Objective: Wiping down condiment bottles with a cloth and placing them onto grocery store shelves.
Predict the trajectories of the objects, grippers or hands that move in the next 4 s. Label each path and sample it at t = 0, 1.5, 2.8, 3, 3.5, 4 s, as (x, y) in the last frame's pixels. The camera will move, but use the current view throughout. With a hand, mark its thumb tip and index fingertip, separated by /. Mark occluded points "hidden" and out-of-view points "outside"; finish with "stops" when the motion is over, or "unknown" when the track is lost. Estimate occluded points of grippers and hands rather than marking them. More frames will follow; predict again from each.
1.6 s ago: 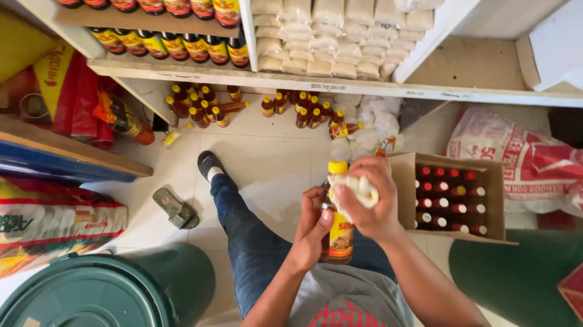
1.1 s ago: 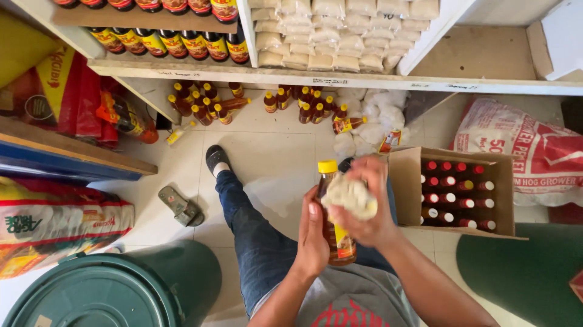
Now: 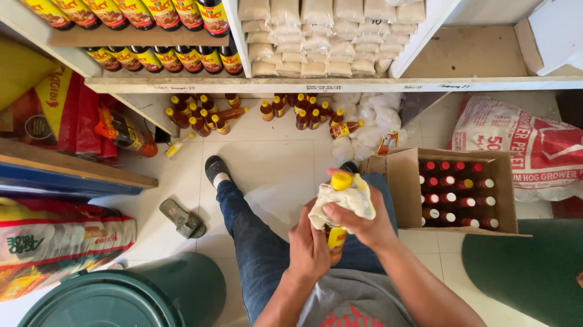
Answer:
yellow-capped amber condiment bottle: (335, 221) (299, 200) (306, 208) (300, 206) (298, 204) (295, 202)
cream and yellow wiping cloth: (344, 202) (333, 236) (331, 217) (314, 250) (320, 253) (318, 232)
left hand: (319, 219)/(324, 200) (260, 198)/(293, 185) (280, 210)/(307, 191) (275, 207)/(300, 192) (270, 205)/(296, 200) (275, 206)/(295, 194)
right hand: (330, 215)/(330, 179) (319, 239)/(326, 230) (315, 220)/(324, 182) (305, 257)/(306, 232) (311, 263)/(310, 241) (305, 239)/(312, 215)

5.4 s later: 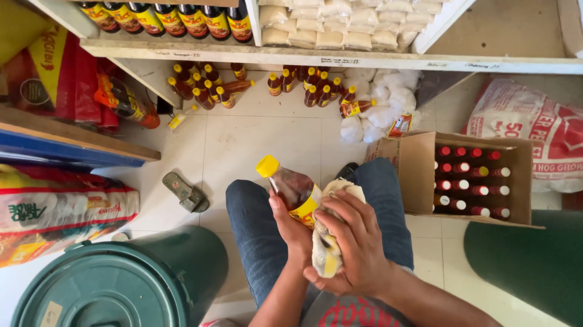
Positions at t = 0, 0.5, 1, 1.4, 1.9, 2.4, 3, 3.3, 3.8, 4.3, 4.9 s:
yellow-capped amber condiment bottle: (297, 195) (301, 191) (332, 218) (338, 221) (349, 210) (347, 236) (336, 221) (321, 180) (320, 190) (319, 190) (312, 178)
cream and yellow wiping cloth: (332, 232) (325, 214) (343, 193) (346, 197) (362, 186) (358, 199) (358, 177) (367, 196) (361, 189) (362, 200) (348, 207)
left hand: (274, 199)/(283, 181) (276, 196)/(293, 175) (295, 206)/(321, 204) (312, 204)/(332, 201) (365, 237)/(345, 202) (342, 261)/(365, 243) (317, 198)/(344, 198) (297, 181)/(321, 168) (288, 187)/(314, 165) (293, 189)/(309, 159) (292, 184)/(306, 161)
right hand: (308, 263)/(319, 212) (306, 251)/(310, 220) (326, 203)/(336, 157) (330, 217)/(328, 165) (347, 198)/(348, 162) (352, 213)/(339, 177) (337, 180)/(346, 158) (339, 199)/(365, 163) (335, 190)/(343, 167) (333, 197)/(340, 178) (326, 206)/(332, 192)

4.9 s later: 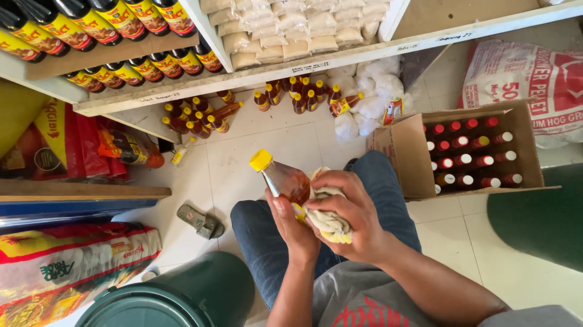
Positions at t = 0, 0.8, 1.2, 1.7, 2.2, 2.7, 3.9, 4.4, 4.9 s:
yellow-capped amber condiment bottle: (293, 193) (295, 196) (289, 198) (286, 197) (289, 191) (292, 202) (300, 204) (333, 209) (340, 239)
cream and yellow wiping cloth: (328, 213) (346, 200) (345, 209) (350, 201) (348, 216) (322, 227) (341, 207) (344, 205) (351, 209)
left hand: (274, 203)/(286, 177) (274, 203)/(282, 181) (270, 202)/(266, 180) (263, 204)/(275, 185) (247, 188)/(290, 176) (264, 203)/(288, 177) (336, 203)/(295, 184) (355, 261)/(289, 176) (350, 258)/(357, 225)
right hand: (307, 218)/(309, 203) (322, 205)/(325, 192) (322, 207)/(323, 200) (330, 202)/(331, 195) (337, 235)/(344, 193) (307, 239)/(313, 190) (334, 187)/(328, 193) (329, 230)/(333, 157) (339, 227)/(329, 198)

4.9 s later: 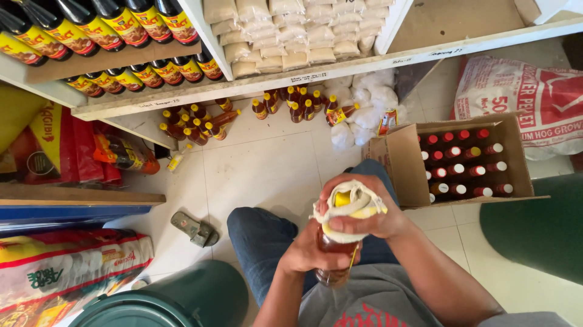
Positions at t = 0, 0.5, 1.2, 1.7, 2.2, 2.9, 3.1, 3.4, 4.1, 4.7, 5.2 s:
yellow-capped amber condiment bottle: (337, 241) (332, 206) (320, 173) (368, 90) outside hidden hidden outside hidden hidden hidden
cream and yellow wiping cloth: (348, 211) (340, 195) (374, 201) (416, 140) outside outside outside outside outside (330, 156) (253, 145)
left hand: (347, 260)/(354, 227) (349, 219)/(302, 183) (304, 182)/(316, 151) (346, 93)/(358, 60) outside unknown
right hand: (336, 228)/(326, 199) (327, 194)/(325, 168) (350, 189)/(341, 164) (374, 133)/(370, 94) outside outside outside outside outside (306, 158)/(306, 150) (238, 146)/(231, 129)

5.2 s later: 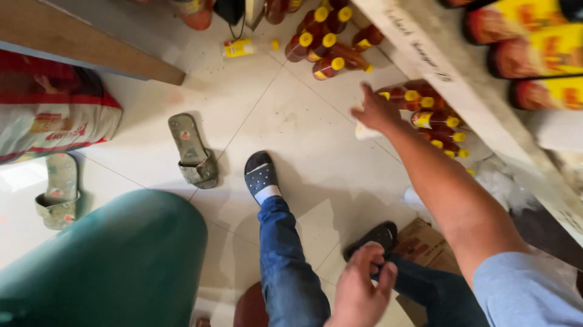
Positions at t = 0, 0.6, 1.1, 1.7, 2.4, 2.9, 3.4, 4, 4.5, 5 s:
cream and yellow wiping cloth: (366, 129) (364, 135) outside outside outside outside outside outside outside outside
yellow-capped amber condiment bottle: (327, 67) (337, 106) outside outside outside outside outside outside outside outside
left hand: (388, 269)/(380, 255) (366, 246)/(354, 228) outside/(480, 314) outside outside outside outside outside outside outside
right hand: (352, 113)/(364, 86) (357, 115)/(354, 102) outside outside outside outside outside outside outside outside

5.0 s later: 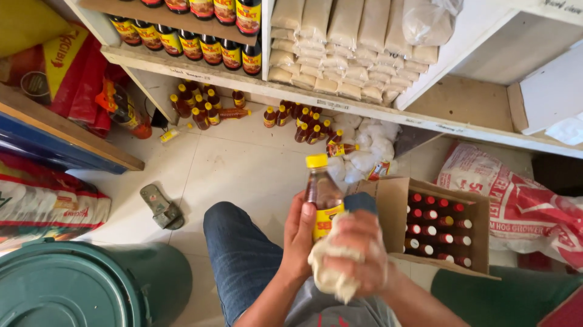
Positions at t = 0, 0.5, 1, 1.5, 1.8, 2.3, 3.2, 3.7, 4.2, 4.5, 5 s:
cream and yellow wiping cloth: (335, 263) (333, 268) (324, 259) (333, 233) (354, 215) (353, 208) (335, 238) (329, 248) (324, 259) (342, 231) (342, 229)
yellow-capped amber condiment bottle: (325, 205) (319, 206) (318, 208) (334, 225) (333, 226) (329, 226) (307, 218) (305, 215) (305, 211) (313, 216) (310, 219)
left hand: (309, 205)/(319, 190) (299, 206)/(315, 189) (292, 206)/(313, 191) (327, 229)/(331, 199) (309, 218)/(321, 202) (309, 219)/(326, 200) (288, 210)/(310, 203) (283, 209)/(307, 197) (291, 209)/(302, 194) (287, 200)/(312, 188) (293, 200)/(305, 189)
right hand: (320, 268)/(327, 256) (314, 263)/(321, 261) (304, 272)/(311, 253) (314, 254)/(329, 230) (346, 217)/(346, 192) (346, 214)/(345, 191) (330, 245)/(333, 223) (318, 264)/(323, 245) (316, 279)/(316, 256) (334, 239)/(334, 218) (338, 232)/(332, 216)

